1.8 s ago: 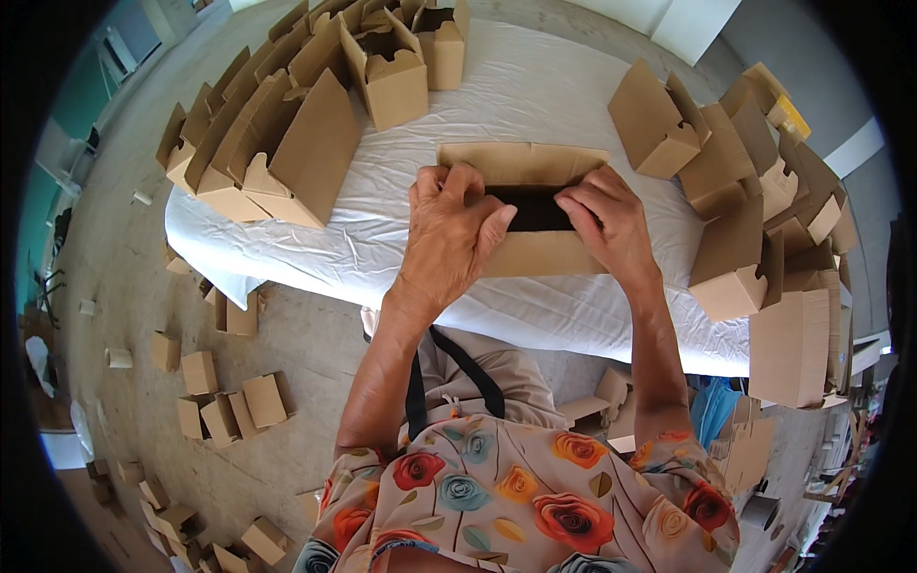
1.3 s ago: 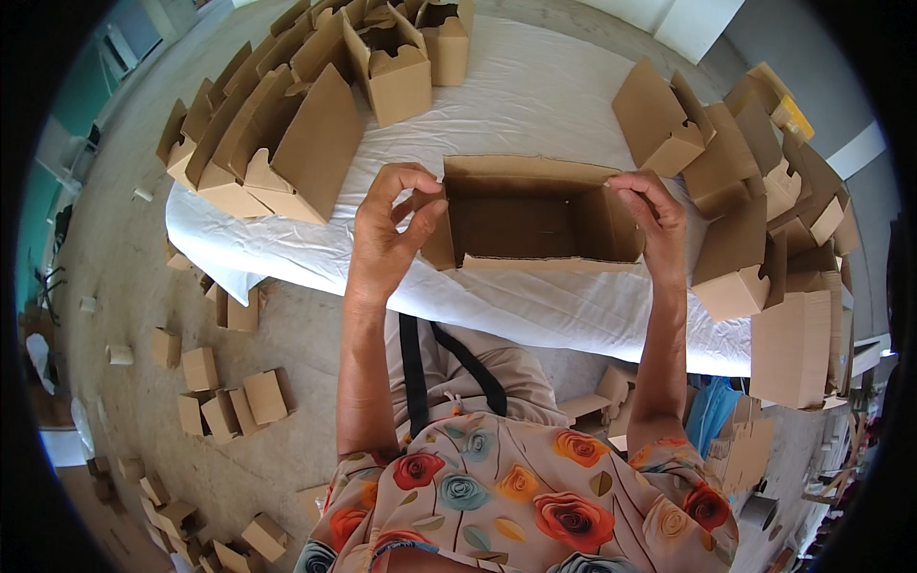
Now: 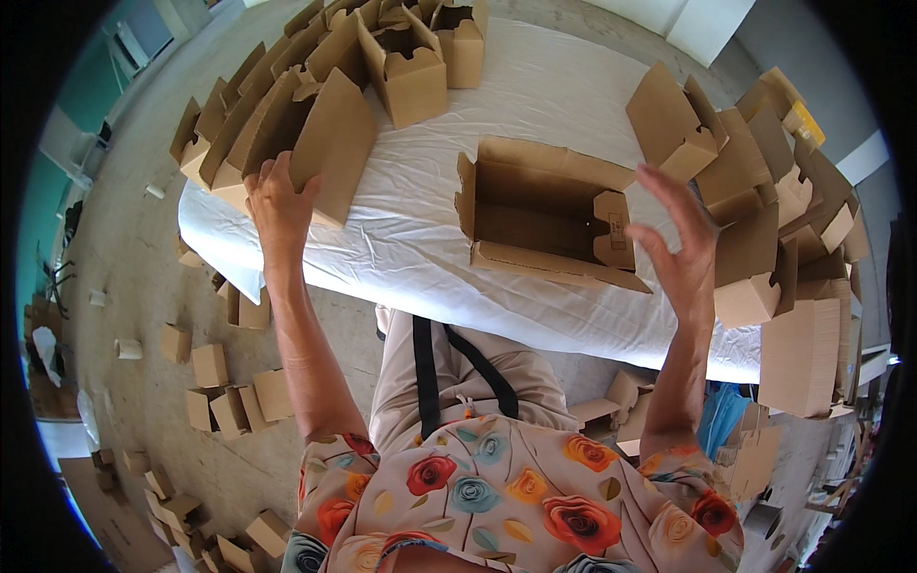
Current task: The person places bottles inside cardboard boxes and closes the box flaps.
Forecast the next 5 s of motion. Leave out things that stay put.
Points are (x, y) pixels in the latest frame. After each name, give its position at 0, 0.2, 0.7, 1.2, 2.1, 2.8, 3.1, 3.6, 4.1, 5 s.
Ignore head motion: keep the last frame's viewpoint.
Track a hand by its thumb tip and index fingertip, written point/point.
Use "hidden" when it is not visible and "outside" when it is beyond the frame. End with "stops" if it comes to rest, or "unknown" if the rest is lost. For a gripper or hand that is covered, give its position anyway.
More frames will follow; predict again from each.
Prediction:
brown cardboard box: (547, 215) (547, 215) (547, 215) (547, 215) (547, 234) (564, 221) (566, 224) (565, 227) (559, 242) (692, 184)
brown cardboard box: (318, 148) (343, 134) (360, 141) (344, 148) (349, 148) stops
white bottle in plastic wrap: hidden hidden hidden (314, 156) (553, 195) (556, 232) (556, 232) hidden hidden hidden
left hand: (313, 182)/(291, 153) (341, 188)/(335, 163) (365, 210)/(360, 199) (349, 197)/(300, 179) (484, 219)/(491, 207) (488, 244)/(460, 180) (516, 258)/(497, 205) (508, 231)/(490, 187) (494, 224)/(498, 188) (316, 170)/(297, 137)
right hand: (621, 233)/(640, 176) (527, 144)/(512, 110) (357, 185)/(351, 181) (345, 165)/(321, 151) (562, 226)/(558, 174) (689, 239)/(692, 213) (639, 272)/(646, 237) (633, 242)/(641, 201) (590, 314)/(617, 246) (690, 217)/(731, 226)

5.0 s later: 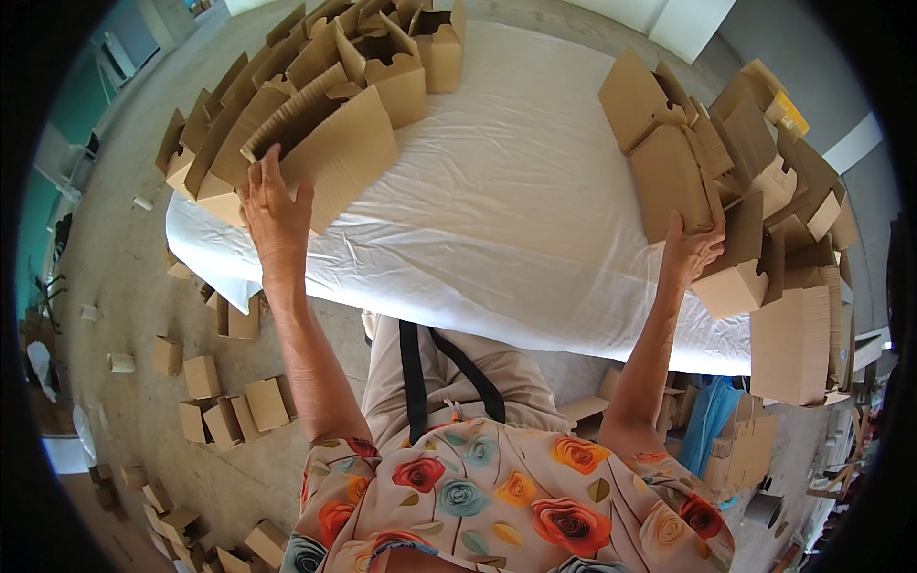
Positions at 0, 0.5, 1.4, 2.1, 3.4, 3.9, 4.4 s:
brown cardboard box: (330, 150) (460, 164) (516, 200) (500, 195) (500, 195) (500, 195) (513, 220)
brown cardboard box: (393, 74) (393, 74) (393, 74) (383, 77) (354, 110) (376, 133) (352, 120)
white bottle in plastic wrap: hidden hidden hidden hidden (351, 109) (333, 54) (546, 152)
left hand: (296, 179)/(276, 148) (409, 219)/(415, 205) (480, 265)/(453, 189) (384, 92)/(374, 43) (360, 163)/(366, 157) (350, 135)/(356, 128) (480, 199)/(481, 187)
right hand: (672, 212)/(714, 219) (650, 204)/(679, 186) (572, 270)/(603, 187) (565, 276)/(596, 184) (359, 127)/(361, 127) (317, 74)/(332, 55) (548, 193)/(545, 140)

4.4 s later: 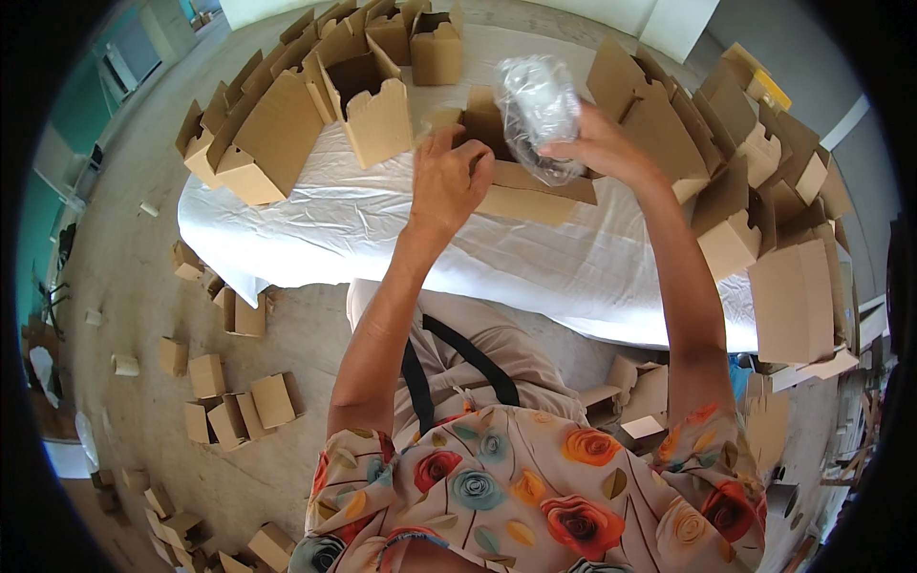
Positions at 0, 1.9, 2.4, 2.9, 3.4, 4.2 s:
brown cardboard box: (516, 169) (527, 166) (528, 165) (551, 129) (606, 106) (588, 84)
brown cardboard box: (370, 103) (370, 103) (370, 103) (370, 103) (358, 102) (464, 136)
left hand: (485, 159)/(486, 149) (476, 145)/(466, 115) (478, 149)/(472, 109) (450, 132)/(448, 94) (380, 121)/(376, 92) (444, 164)/(427, 169)
right hand: (545, 148)/(540, 106) (578, 144)/(604, 117) (566, 171)/(576, 136) (585, 173)/(603, 130) (603, 132)/(636, 110) (504, 133)/(508, 114)

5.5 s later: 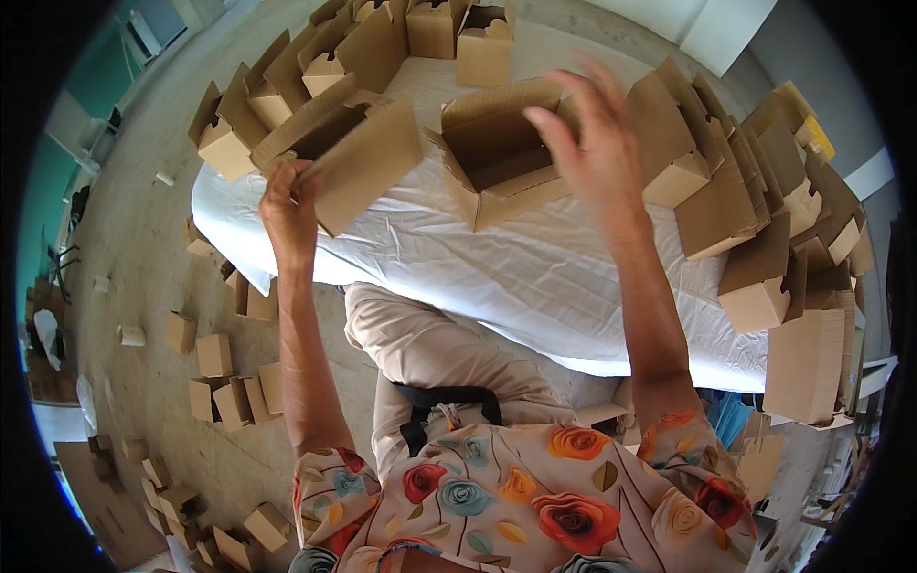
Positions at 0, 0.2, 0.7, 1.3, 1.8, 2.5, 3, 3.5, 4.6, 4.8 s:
brown cardboard box: (509, 150) (509, 150) (509, 150) (509, 150) (509, 150) (542, 170) (532, 166) (537, 176) (535, 162) (535, 162)
white bottle in plastic wrap: hidden hidden hidden (362, 56) (610, 164) (517, 169) (535, 184) stops
left hand: (309, 183)/(307, 171) (324, 204)/(325, 195) (334, 218)/(334, 213) (308, 191)/(301, 171) (515, 220)/(527, 183) (465, 209)/(484, 199) (473, 211)/(490, 185) (485, 212)/(490, 200) (505, 206)/(514, 174) (510, 196)/(511, 161)
right hand: (524, 117)/(544, 81) (378, 142)/(362, 139) (347, 196)/(343, 185) (365, 87)/(350, 39) (570, 164)/(587, 116) (538, 194)/(523, 150) (592, 161)/(601, 134) (612, 194)/(632, 158) (603, 199)/(602, 164) (603, 193)/(596, 167)

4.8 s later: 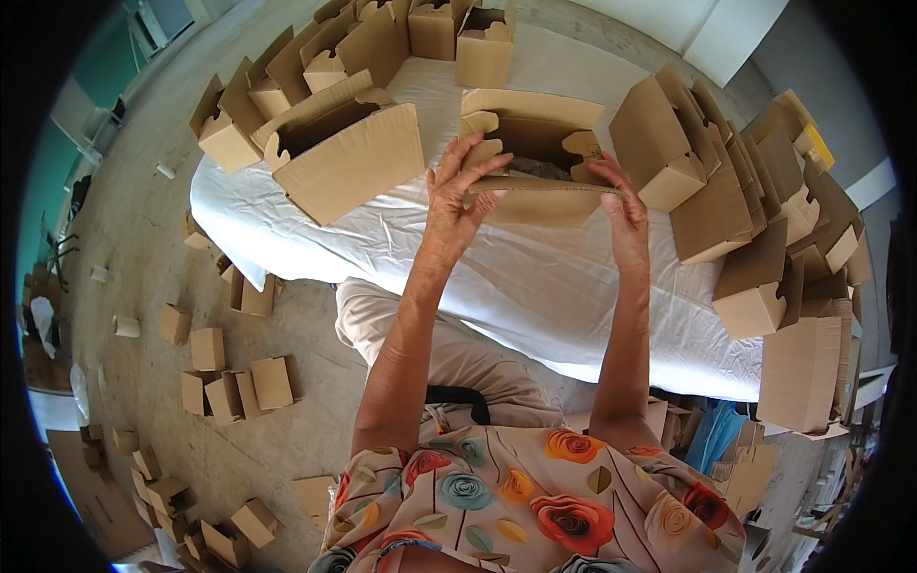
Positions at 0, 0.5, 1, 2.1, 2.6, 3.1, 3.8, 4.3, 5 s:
brown cardboard box: (532, 160) (534, 162) (534, 165) (600, 95) (598, 95) (611, 96) stops
brown cardboard box: (345, 152) (345, 152) (345, 152) (345, 152) (392, 146) (448, 158) (447, 160) (495, 129) (543, 125)
brown cardboard box: (358, 50) (358, 50) (358, 50) (358, 50) (358, 50) (358, 50) (358, 50) (360, 59) (390, 86)
left hand: (507, 194)/(508, 159) (495, 165)/(476, 138) (489, 165)/(466, 132) (336, 159)/(314, 117) (359, 172)/(360, 158) (433, 172)/(425, 171) (415, 186)/(370, 137) (323, 91)/(302, 66) (347, 103)/(350, 88)
right hand: (599, 194)/(594, 168) (597, 175)/(607, 141) (595, 172)/(595, 124) (601, 109)/(638, 94) (583, 102)/(612, 81) (497, 167)/(506, 162) (497, 212)/(516, 131) (533, 186)/(554, 140) (547, 177)/(573, 125)

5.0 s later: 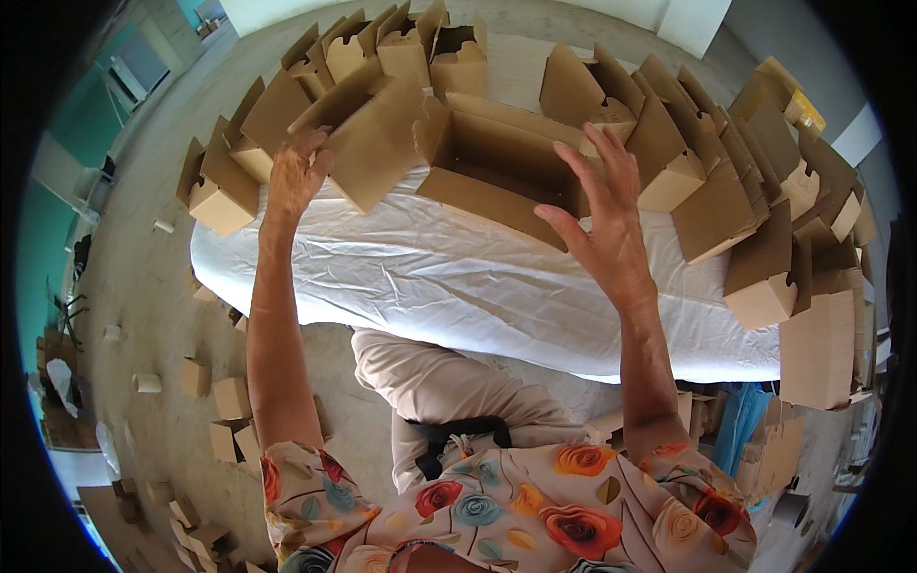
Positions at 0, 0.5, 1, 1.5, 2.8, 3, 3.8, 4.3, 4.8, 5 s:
brown cardboard box: (502, 169) (502, 169) (502, 169) (502, 169) (502, 169) (502, 169) (514, 175) (511, 227) (505, 220) (507, 219)
brown cardboard box: (365, 136) (357, 147) (373, 144) (363, 148) (347, 164) stops
white bottle in plastic wrap: hidden hidden hidden hidden (495, 143) (514, 114) (565, 118) (504, 189) (479, 194) (481, 204)
left hand: (326, 155)/(327, 138) (348, 201)/(360, 158) (356, 208)/(351, 193) (347, 213)/(328, 202) (507, 127)/(494, 110) (561, 163)/(540, 132) (450, 144)/(460, 118) (415, 203)/(423, 164) (414, 206)/(425, 177) (418, 204)/(431, 182)
right hand: (541, 212)/(561, 153) (366, 137)/(359, 133) (362, 175)/(358, 172) (337, 200)/(334, 189) (596, 159)/(573, 133) (573, 171)/(544, 145) (586, 170)/(592, 136) (554, 214)/(549, 172) (537, 219)/(528, 185) (534, 210)/(519, 190)

